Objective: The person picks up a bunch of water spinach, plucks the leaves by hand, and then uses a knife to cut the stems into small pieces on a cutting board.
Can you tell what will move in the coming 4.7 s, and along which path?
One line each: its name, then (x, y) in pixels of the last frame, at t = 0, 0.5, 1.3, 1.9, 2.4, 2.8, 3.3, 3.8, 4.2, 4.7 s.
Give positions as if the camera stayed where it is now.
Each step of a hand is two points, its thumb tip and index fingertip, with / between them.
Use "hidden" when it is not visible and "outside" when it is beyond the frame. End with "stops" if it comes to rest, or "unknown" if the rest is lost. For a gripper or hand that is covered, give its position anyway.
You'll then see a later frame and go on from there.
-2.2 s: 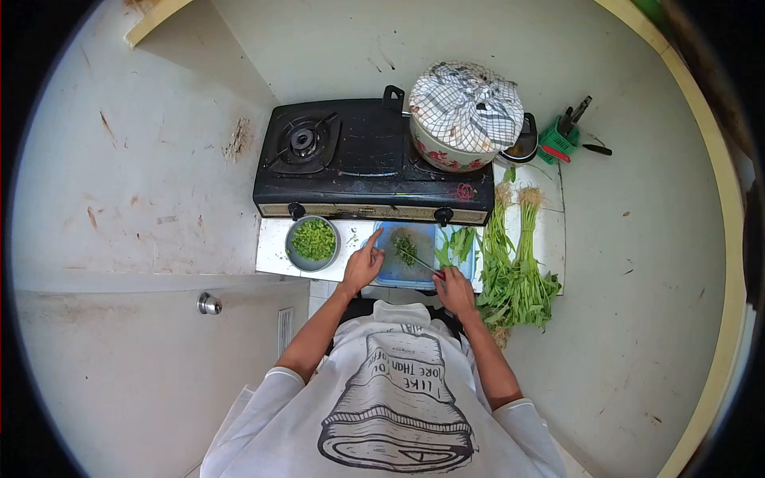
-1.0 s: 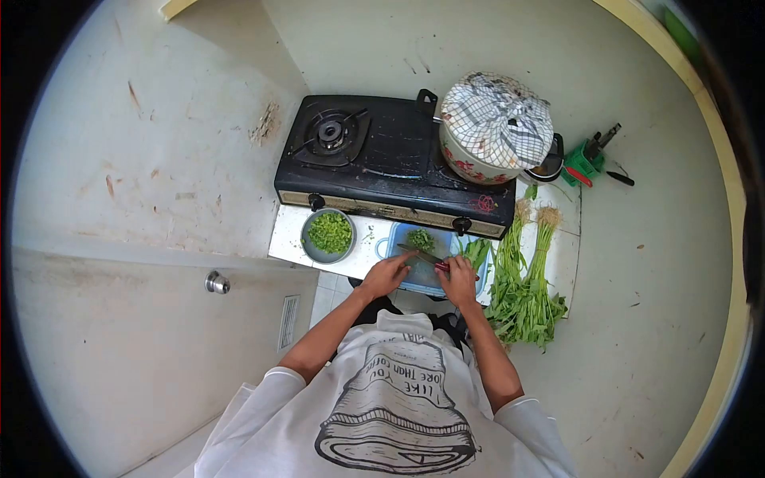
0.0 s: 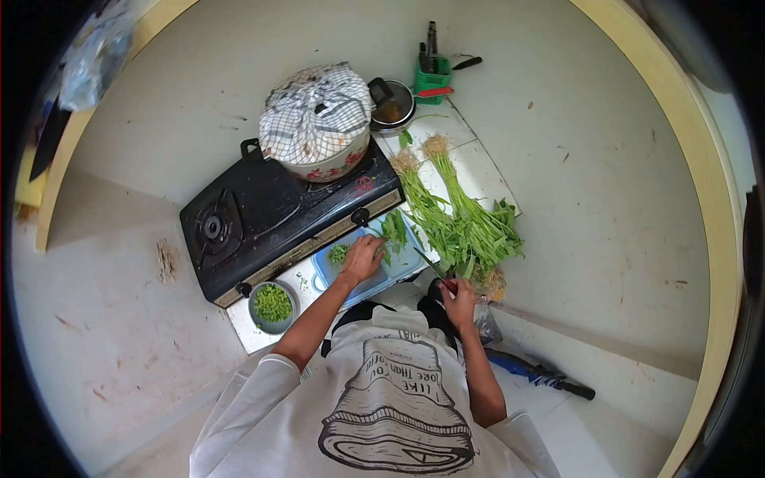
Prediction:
left hand: (380, 252)/(385, 243) (372, 261)/(379, 257) (376, 244)/(376, 237) (385, 250)/(380, 247) (395, 249)/(397, 243) (397, 246)/(394, 244) (395, 246)/(400, 235) (390, 246)/(397, 235) (394, 245)/(399, 237) (390, 246)/(391, 238)
right hand: (443, 286)/(450, 283) (436, 291)/(443, 290) (437, 275)/(444, 277) (437, 271)/(444, 275) stops

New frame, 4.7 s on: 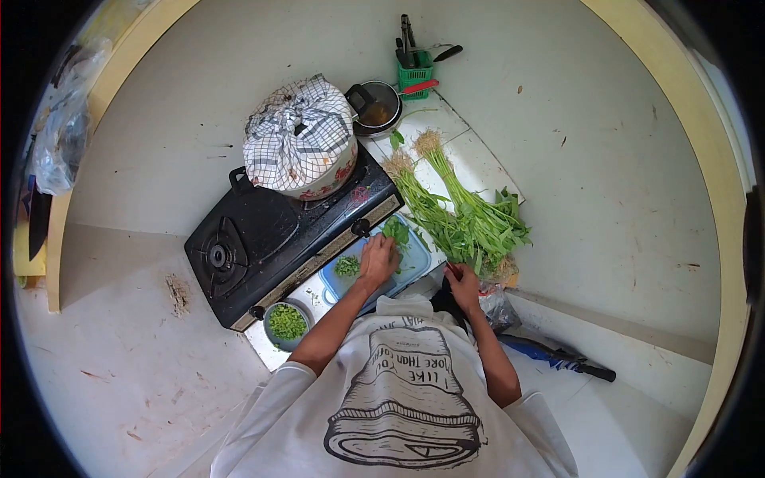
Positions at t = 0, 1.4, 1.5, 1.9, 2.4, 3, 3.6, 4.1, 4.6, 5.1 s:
red-handled kitchen knife: (452, 268) (455, 274) (455, 275) (452, 276) (454, 280) (459, 247) (410, 224) (378, 225) (359, 260) (358, 269)
small bunch of water spinach leaves: (397, 258) (396, 239) (396, 239) (394, 259) (398, 266) (399, 255) (378, 260) (382, 277) (370, 303) (342, 297)
left hand: (394, 253)/(394, 245) (403, 238)/(394, 234) (400, 236)/(395, 234) (398, 253)/(395, 254) (391, 273)/(398, 269) (405, 254)/(405, 249) (373, 250)/(375, 249) (377, 270)/(378, 266) (361, 298)/(366, 294) (340, 300)/(339, 296)
right hand: (445, 269)/(452, 270) (449, 275)/(455, 277) (450, 276)/(456, 278) (449, 281)/(455, 283) (449, 284)/(456, 286) (445, 263)/(446, 265) (397, 247)/(397, 242) (379, 261)/(377, 259) (366, 288)/(364, 283) (361, 284)/(374, 284)

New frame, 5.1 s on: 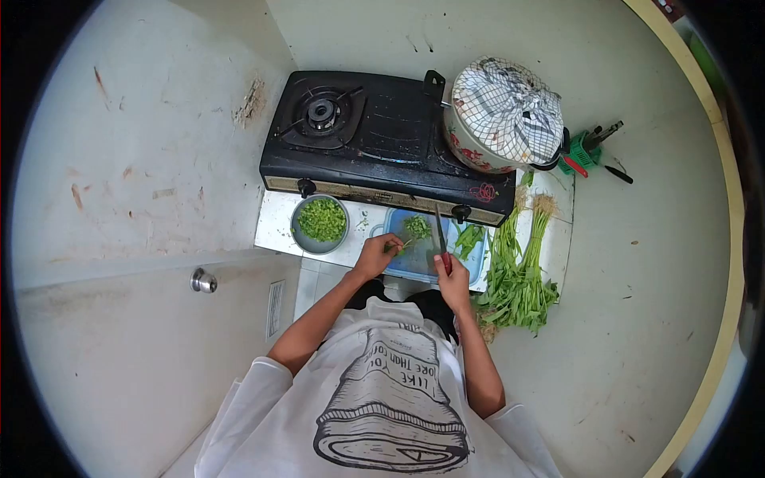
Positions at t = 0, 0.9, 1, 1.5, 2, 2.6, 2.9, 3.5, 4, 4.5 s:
red-handled kitchen knife: (442, 243) (413, 254) (416, 254) (412, 254) (405, 256) (412, 256) (403, 259) (404, 257) (406, 256) (399, 260)
right hand: (436, 256)/(440, 264) (414, 272)/(424, 276) (415, 272)/(425, 275) (411, 270)/(421, 275) (405, 272)/(416, 275) (411, 273)/(421, 276) (403, 273)/(414, 275) (405, 275)/(415, 277) (403, 273)/(414, 277) (399, 274)/(410, 278)

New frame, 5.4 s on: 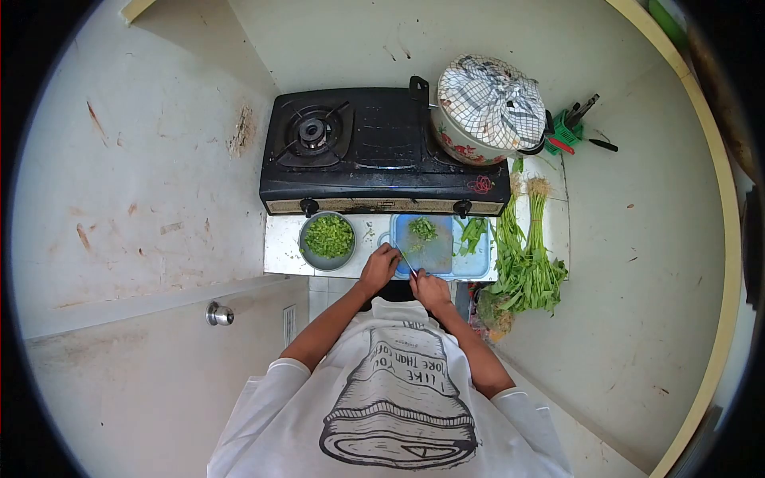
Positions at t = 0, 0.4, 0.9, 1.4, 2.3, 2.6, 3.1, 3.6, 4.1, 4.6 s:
red-handled kitchen knife: (409, 264) (415, 257) (409, 258) (418, 252) (414, 256) (408, 260) (412, 256) (410, 261) (410, 258) (414, 256)

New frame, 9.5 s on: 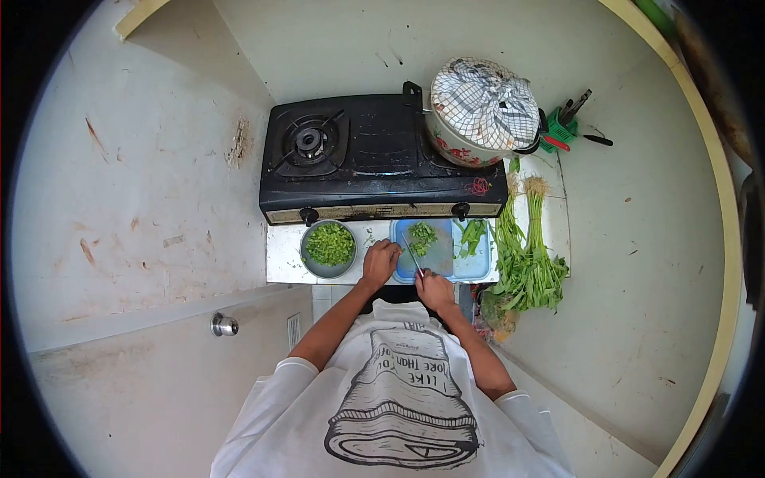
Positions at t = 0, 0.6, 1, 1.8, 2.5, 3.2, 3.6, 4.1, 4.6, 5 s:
red-handled kitchen knife: (415, 258) (416, 260) (411, 265) (419, 259) (457, 273) (489, 272) (498, 267) (498, 270) stops
left hand: (398, 254)/(398, 252) (396, 253)/(395, 250) (396, 254)/(392, 247) (404, 264)/(413, 248) (439, 246)/(442, 240) (465, 246)/(471, 240) (466, 239)/(476, 234) (464, 240)/(471, 227) (468, 243)/(467, 237) (478, 252)/(481, 244)
right hand: (416, 275)/(426, 278) (416, 277)/(426, 279) (413, 279)/(423, 281) (422, 275)/(431, 275) (455, 291)/(461, 298) (488, 286)/(491, 293) (496, 281)/(499, 287) (496, 282)/(498, 289) stops

